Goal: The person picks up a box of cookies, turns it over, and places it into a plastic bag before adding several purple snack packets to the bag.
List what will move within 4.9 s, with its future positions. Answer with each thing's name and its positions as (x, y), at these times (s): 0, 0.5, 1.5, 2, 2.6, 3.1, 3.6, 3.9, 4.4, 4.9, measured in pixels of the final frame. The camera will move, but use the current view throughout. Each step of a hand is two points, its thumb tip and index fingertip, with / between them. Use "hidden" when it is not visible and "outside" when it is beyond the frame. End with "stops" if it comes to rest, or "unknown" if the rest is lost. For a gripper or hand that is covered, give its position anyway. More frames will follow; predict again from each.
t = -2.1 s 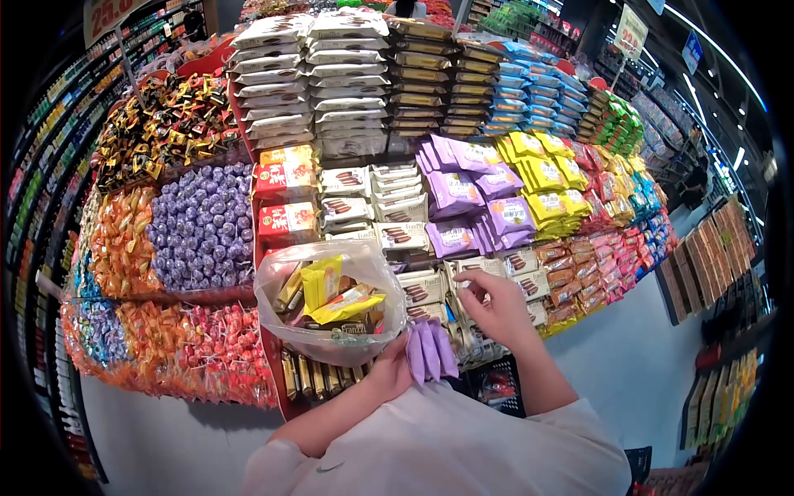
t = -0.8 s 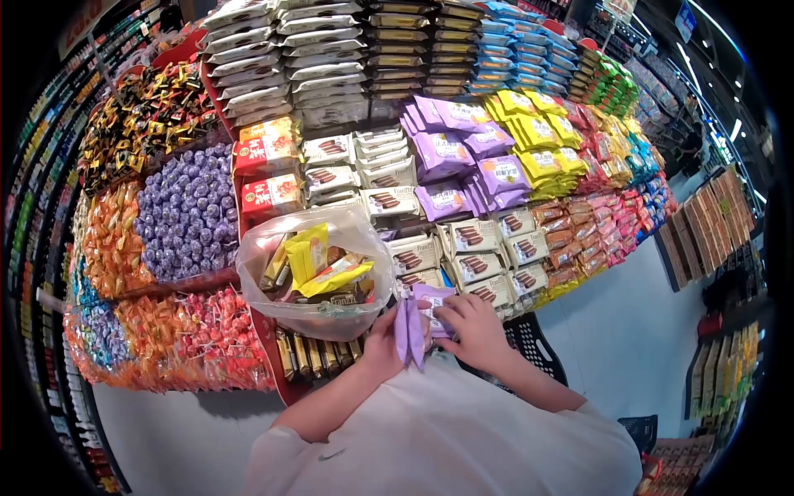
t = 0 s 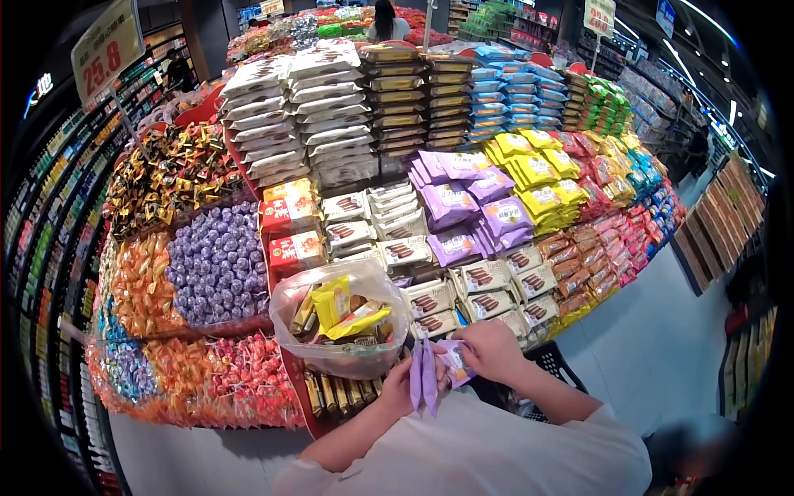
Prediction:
purple snack packet: (455, 362) (446, 355) (449, 242) (444, 241) hidden hidden hidden hidden hidden hidden
purple snack packet: (429, 376) (429, 375) (430, 372) (444, 341) (443, 241) (448, 240) hidden hidden hidden hidden
purple snack packet: (416, 377) (413, 376) (420, 374) (427, 359) (439, 360) (447, 341) (452, 233) stops
left hand: (407, 355)/(442, 349) (407, 356)/(440, 351) (407, 351)/(440, 345) (411, 339)/(440, 331) (416, 347)/(438, 338) (425, 343)/(432, 326) (435, 348)/(443, 332) (450, 350)/(449, 329) (457, 266)/(438, 232) (468, 252)/(446, 212)
right hand: (467, 345)/(461, 337) (451, 384)/(447, 353) (456, 283)/(449, 266) (454, 356)/(450, 318) (459, 258)/(456, 234) (447, 354)/(442, 333) (461, 257)/(456, 231) (462, 254)/(466, 223) (536, 301)/(539, 273) (576, 307)/(577, 285)

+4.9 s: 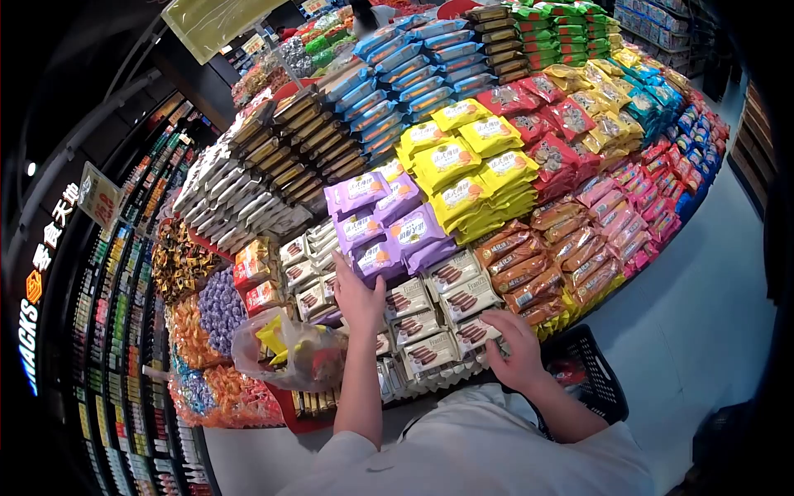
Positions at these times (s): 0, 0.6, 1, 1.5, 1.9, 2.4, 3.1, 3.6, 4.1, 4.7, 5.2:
purple snack packet: (362, 190) (362, 190) (362, 190) (362, 190) (362, 190) (362, 190) (362, 190) (362, 190) (353, 193) (347, 240) (369, 252)
left hand: (380, 279)/(334, 252) (382, 275)/(336, 246) (364, 249)/(345, 219) (343, 249)/(344, 229) (381, 272)/(369, 244) (386, 268)/(374, 238) (390, 267)/(372, 232) (388, 268)/(360, 229) (363, 271)/(339, 254) (376, 268)/(328, 248) (376, 271)/(342, 251)
right hand: (491, 342)/(485, 317) (502, 334)/(495, 312) (493, 342)/(483, 322) (497, 339)/(488, 320) (484, 310)/(472, 292) (412, 266)/(397, 235) (409, 250)/(397, 228) (394, 234)/(381, 203) (367, 207)/(348, 180) (362, 257)/(343, 231) (342, 205)/(335, 183)

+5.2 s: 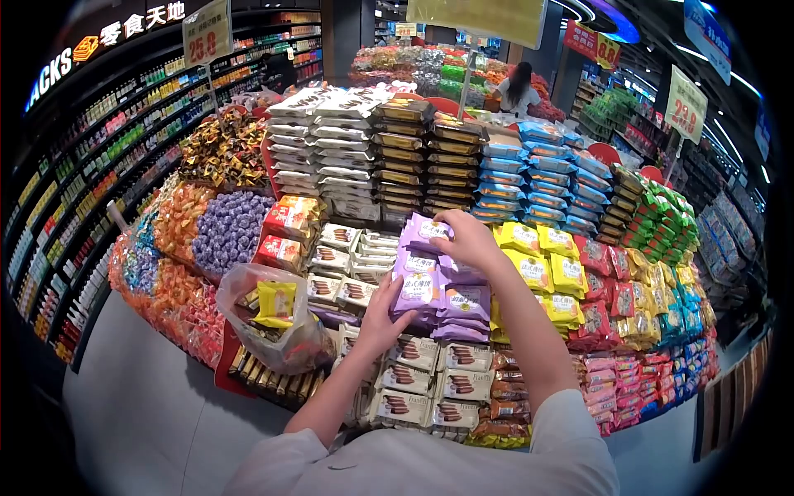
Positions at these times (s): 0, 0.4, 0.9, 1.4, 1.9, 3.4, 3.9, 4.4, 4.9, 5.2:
left hand: (413, 314)/(398, 277) (408, 310)/(399, 278) (408, 311)/(399, 280) (409, 304)/(396, 272) (422, 291)/(415, 264) (436, 350)/(441, 321) (385, 469)/(398, 466) (306, 456)/(310, 451) (256, 477)/(266, 472) (251, 481)/(262, 475)
right hand: (432, 243)/(438, 220) (432, 246)/(430, 214) (413, 277)/(421, 253) (446, 276)/(448, 253) (466, 280)/(465, 263) (500, 426)/(499, 415) (488, 428)/(483, 418) (346, 439)/(340, 423) (243, 449)/(231, 426) (235, 453)/(221, 430)

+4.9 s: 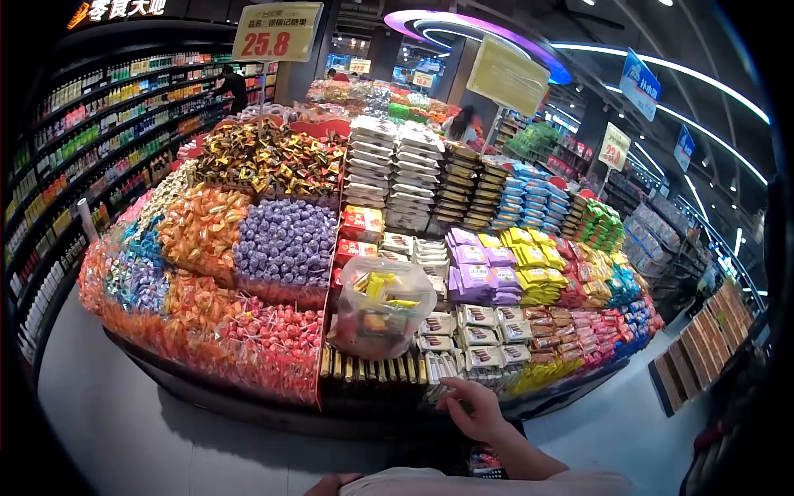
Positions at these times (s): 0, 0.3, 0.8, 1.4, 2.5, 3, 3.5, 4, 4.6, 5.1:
black shopping basket with red handles: (489, 456) (489, 456) (489, 456) (489, 456) (513, 461) (521, 454) (529, 447) stops
left hand: (366, 486)/(368, 478) (366, 491)/(368, 483) (381, 485)/(383, 481) (386, 475)/(383, 480) (403, 462)/(393, 454) (397, 460)/(391, 453) (331, 455)/(324, 450) (312, 459)/(307, 459) (285, 439)/(285, 435) (409, 398)/(408, 391)
right hand: (451, 400)/(441, 380) (445, 410)/(435, 389) (470, 418)/(462, 398) (567, 404)/(566, 392) (560, 489)/(563, 487) (555, 490)/(563, 487) (480, 458)/(480, 454) (505, 406)/(503, 401) (526, 409)/(526, 408) (520, 392)/(536, 392)

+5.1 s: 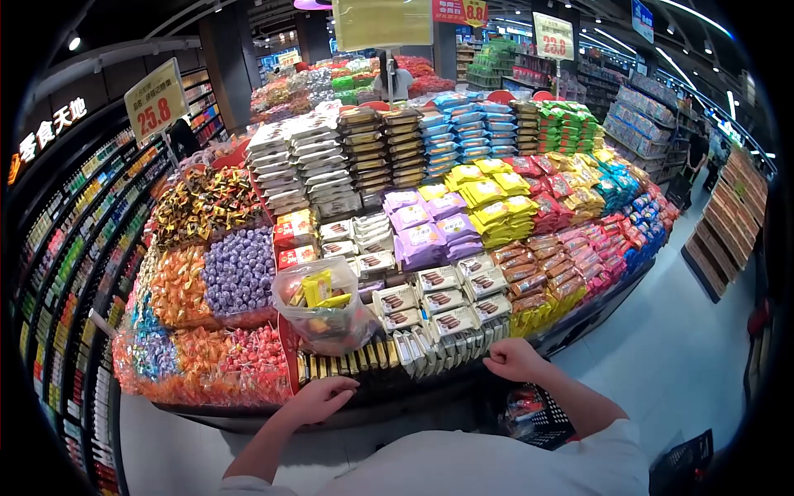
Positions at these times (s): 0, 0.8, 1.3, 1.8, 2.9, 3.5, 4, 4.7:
left hand: (352, 396)/(356, 386) (333, 401)/(339, 387) (304, 421)/(302, 418) (376, 414)/(359, 412) (383, 443)/(382, 440) (391, 445)/(389, 441) (421, 433)/(417, 431) (534, 475)/(542, 470)
right hand: (486, 362)/(506, 360) (531, 357)/(552, 354) (548, 369)/(569, 374) (468, 383)/(486, 380) (456, 422)/(457, 418) (443, 428)/(444, 425) (447, 429)/(447, 426) (465, 424)/(465, 421)

